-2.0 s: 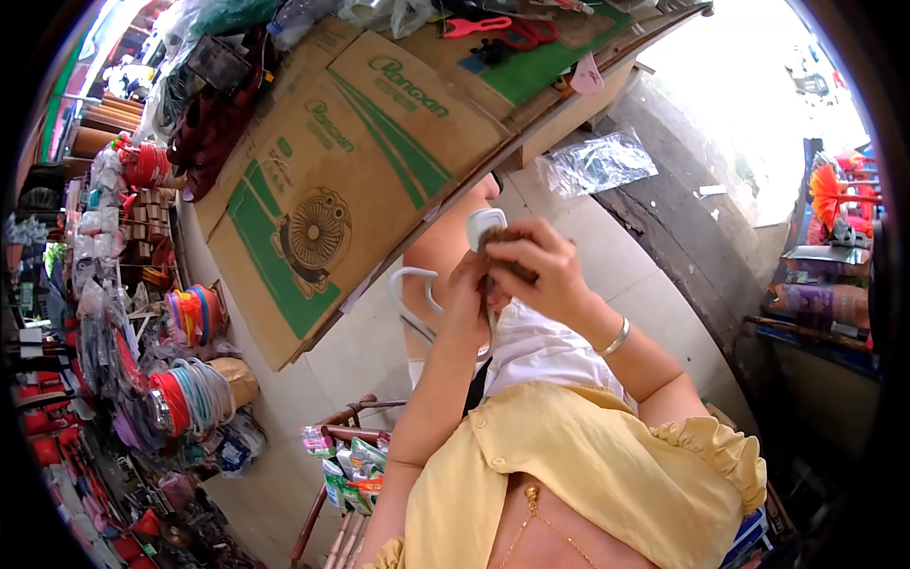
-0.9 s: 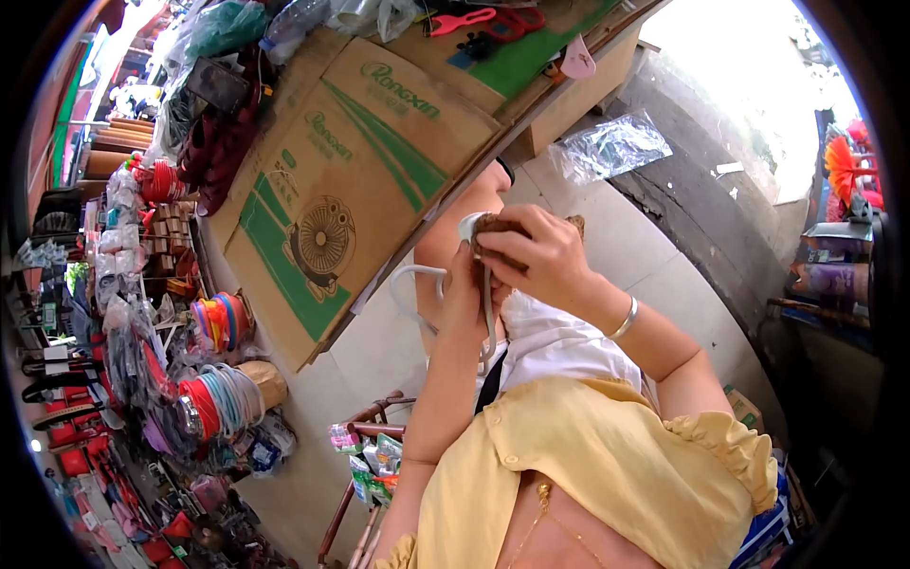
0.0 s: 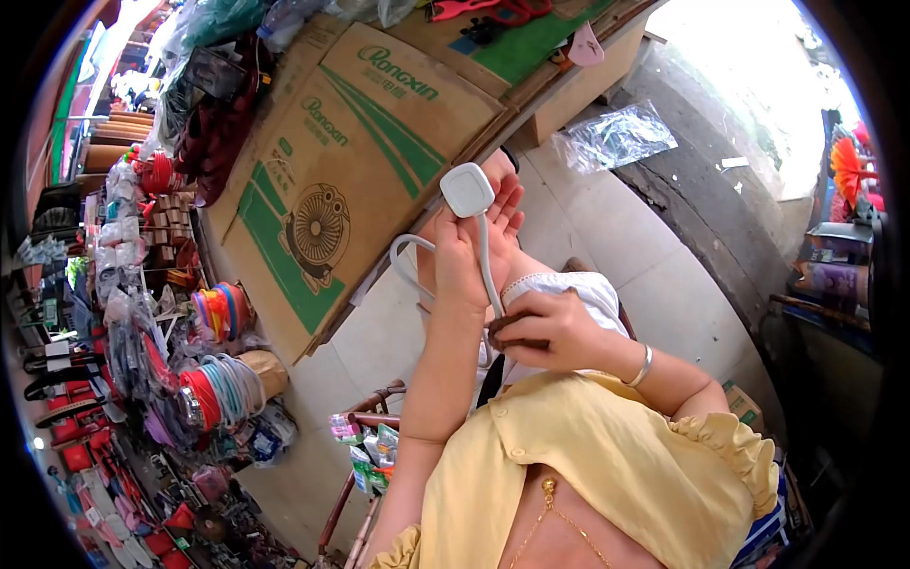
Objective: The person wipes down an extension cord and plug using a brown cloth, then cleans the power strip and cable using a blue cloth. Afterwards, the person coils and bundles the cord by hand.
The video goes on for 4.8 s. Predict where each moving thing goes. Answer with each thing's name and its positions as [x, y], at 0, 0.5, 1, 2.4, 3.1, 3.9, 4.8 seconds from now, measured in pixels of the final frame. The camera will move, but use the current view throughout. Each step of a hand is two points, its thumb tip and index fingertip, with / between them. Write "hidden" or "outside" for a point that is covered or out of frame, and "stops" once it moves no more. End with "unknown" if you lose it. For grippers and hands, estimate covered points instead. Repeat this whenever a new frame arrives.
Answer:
white extension cord with plug and power strip: [483, 250] [483, 246] [495, 242] [403, 290] [421, 318] [477, 325] [307, 395]
brown cloth: [518, 333] [544, 312] [543, 213] [449, 41] [435, 65] stops
left hand: [454, 196]/[494, 184] [450, 200]/[492, 179] [469, 194]/[497, 171] [449, 268]/[465, 241] [427, 379]/[439, 341] [409, 327]/[413, 325] [257, 488]/[266, 470]
right hand: [517, 348]/[506, 336] [537, 310]/[528, 296] [533, 225]/[535, 204] [334, 65]/[331, 20] [484, 278]/[477, 281] [483, 273]/[477, 265] [410, 336]/[398, 327]

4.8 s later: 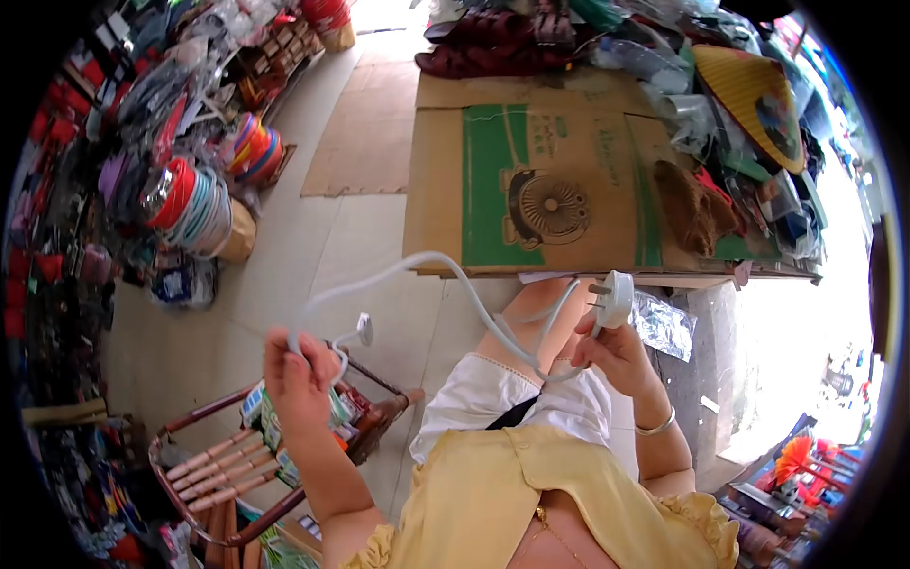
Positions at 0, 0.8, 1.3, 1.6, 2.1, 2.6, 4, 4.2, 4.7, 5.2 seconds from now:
white extension cord with plug and power strip: [483, 317] [576, 290] [575, 325] [553, 348] [547, 335] [587, 289] [558, 399] [574, 399] [576, 390] [573, 378]
blue cloth: hidden hidden hidden hidden hidden [338, 243] [539, 328] [544, 327] [544, 343] [542, 330]
left hand: [285, 360]/[304, 345] [515, 362]/[510, 348] [424, 198]/[424, 191] [461, 178]/[464, 176] [431, 153]/[437, 150] [277, 243]/[302, 212] [529, 284]/[545, 282] [517, 286]/[542, 283] [576, 358]/[560, 308] [543, 306]/[548, 291]
right hand: [586, 343]/[581, 330] [678, 330]/[673, 326] [663, 328]/[660, 334] [661, 334]/[659, 336] [657, 327]/[653, 328] [666, 322]/[650, 323] [584, 335]/[575, 321] [615, 351]/[593, 339] [591, 301]/[593, 295] [570, 332]/[593, 304]

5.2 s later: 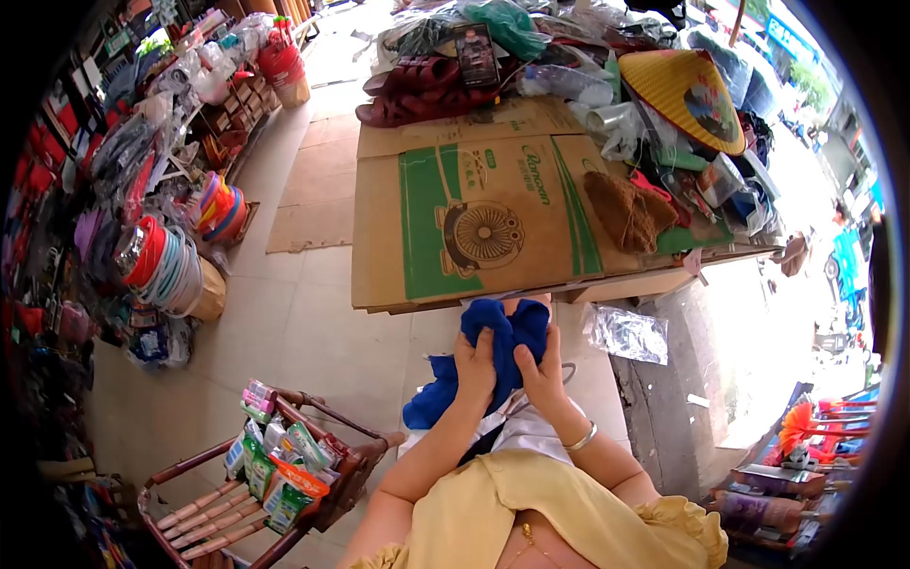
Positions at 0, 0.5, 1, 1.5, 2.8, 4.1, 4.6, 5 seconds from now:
white extension cord with plug and power strip: [526, 391] [501, 346] [494, 349] [520, 341] [511, 326] [506, 374] stops
blue cloth: [493, 351] [466, 332] [461, 336] [451, 335] [497, 348] [482, 353] stops
left hand: [486, 327]/[490, 313] [433, 306]/[461, 303] [437, 312]/[465, 299] [416, 306]/[437, 286] [497, 340]/[480, 306] [513, 369]/[496, 326] [461, 327]/[474, 316] [459, 318]/[491, 311]
right hand: [515, 347]/[534, 318] [502, 378]/[511, 362] [503, 373]/[530, 348] [527, 347]/[515, 349] [520, 357]/[511, 362] [516, 383]/[520, 376] [517, 376]/[521, 369] [509, 383]/[515, 376]

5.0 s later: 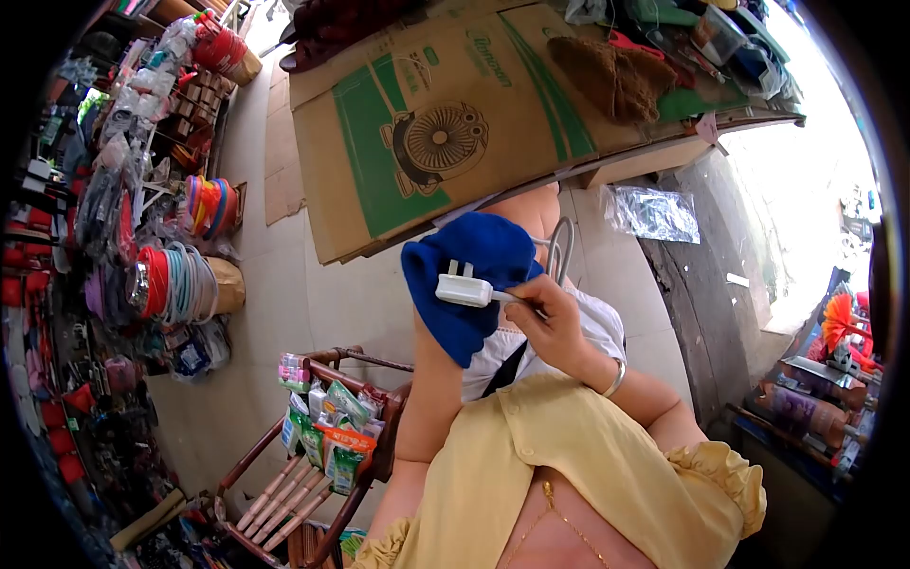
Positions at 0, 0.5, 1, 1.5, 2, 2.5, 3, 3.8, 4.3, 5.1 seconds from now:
white extension cord with plug and power strip: [498, 296] [491, 289] [481, 250] [541, 257] [567, 303] [485, 206] [495, 333] [464, 297] [465, 313] [442, 337]
blue cloth: [465, 275] [479, 285] [484, 295] [482, 326] [478, 342] [430, 280] [392, 223] [434, 329] [421, 320] [351, 330]
left hand: [426, 248]/[465, 228] [506, 277]/[504, 244] [502, 278]/[499, 262] [564, 304]/[566, 286] [552, 346]/[556, 327] [408, 243]/[421, 222] [480, 312]/[452, 208] [434, 334]/[425, 312] [438, 326]/[411, 316] [331, 326]/[318, 318]
right hand: [506, 309]/[513, 299] [501, 299]/[501, 288] [539, 283]/[539, 258] [556, 271]/[543, 247] [675, 178]/[655, 161] [629, 202]/[635, 156] [533, 185]/[550, 194] [690, 165]/[687, 178] [478, 340]/[464, 327] [591, 361]/[625, 353]

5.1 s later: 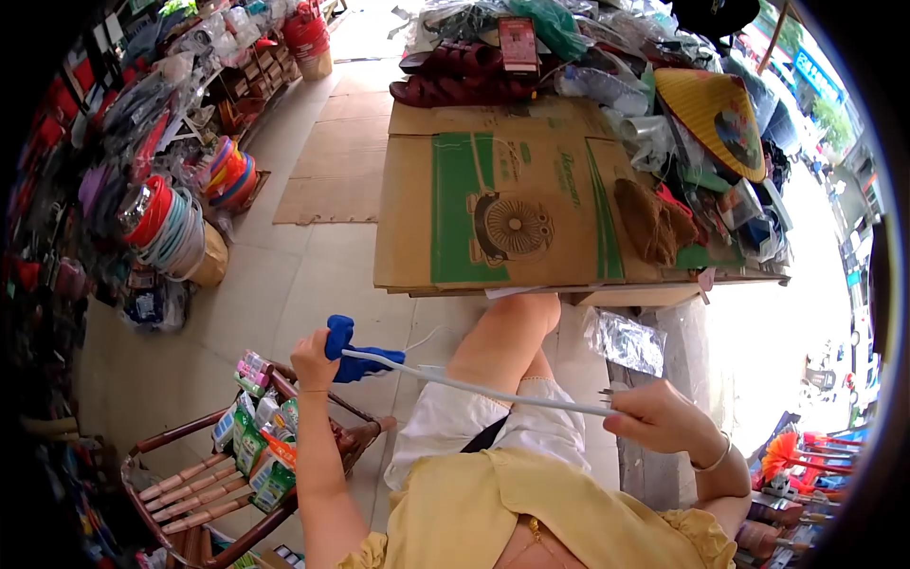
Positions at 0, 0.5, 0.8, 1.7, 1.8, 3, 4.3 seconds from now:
white extension cord with plug and power strip: [469, 387] [450, 366] [491, 338] [405, 370] [420, 366] [418, 322] [509, 358]
blue cloth: [355, 356] [373, 358] [396, 347] [305, 347] [312, 345] [273, 344] [403, 352]
left hand: [337, 345]/[329, 332] [362, 345]/[346, 331] [390, 343]/[383, 329] [301, 341]/[284, 321] [305, 343]/[291, 321] [265, 325]/[247, 321] [398, 358]/[387, 344]
right hand: [609, 420]/[628, 422] [523, 464]/[475, 379] [474, 309]/[441, 326] [572, 456]/[537, 405] [540, 459]/[497, 393] [556, 469]/[498, 435] [663, 304]/[626, 357]

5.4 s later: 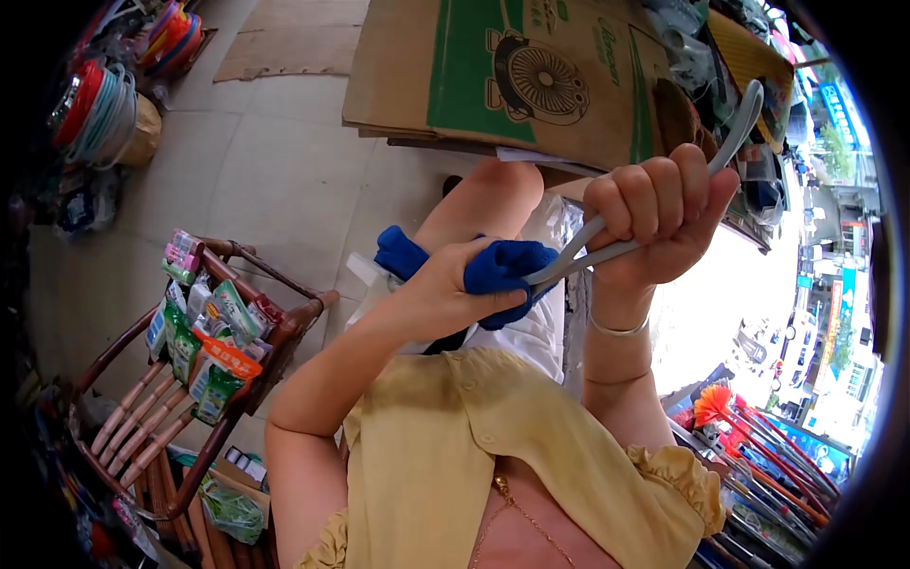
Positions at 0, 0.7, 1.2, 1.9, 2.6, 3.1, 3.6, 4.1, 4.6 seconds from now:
white extension cord with plug and power strip: [583, 245] [528, 194] [479, 129] [404, 188] [473, 266] [538, 255] [513, 220] [533, 238] [536, 229]
blue cloth: [498, 273] [449, 271] [366, 258] [368, 220] [423, 242] [401, 249] [289, 221] [484, 198] [475, 195]
left hand: [525, 301]/[530, 266] [448, 261]/[464, 232] [319, 261]/[343, 243] [326, 212]/[344, 213] [433, 284]/[422, 237] [374, 233]/[357, 220] [245, 231]/[257, 212] [510, 211]/[515, 187] [493, 195]/[486, 177]
right hand: [741, 177]/[694, 215] [642, 132]/[606, 138] [671, 80]/[643, 74] outside [505, 283]/[494, 274] [627, 273]/[633, 287] [641, 304]/[635, 329] [619, 336]/[622, 357] [616, 333]/[619, 355]

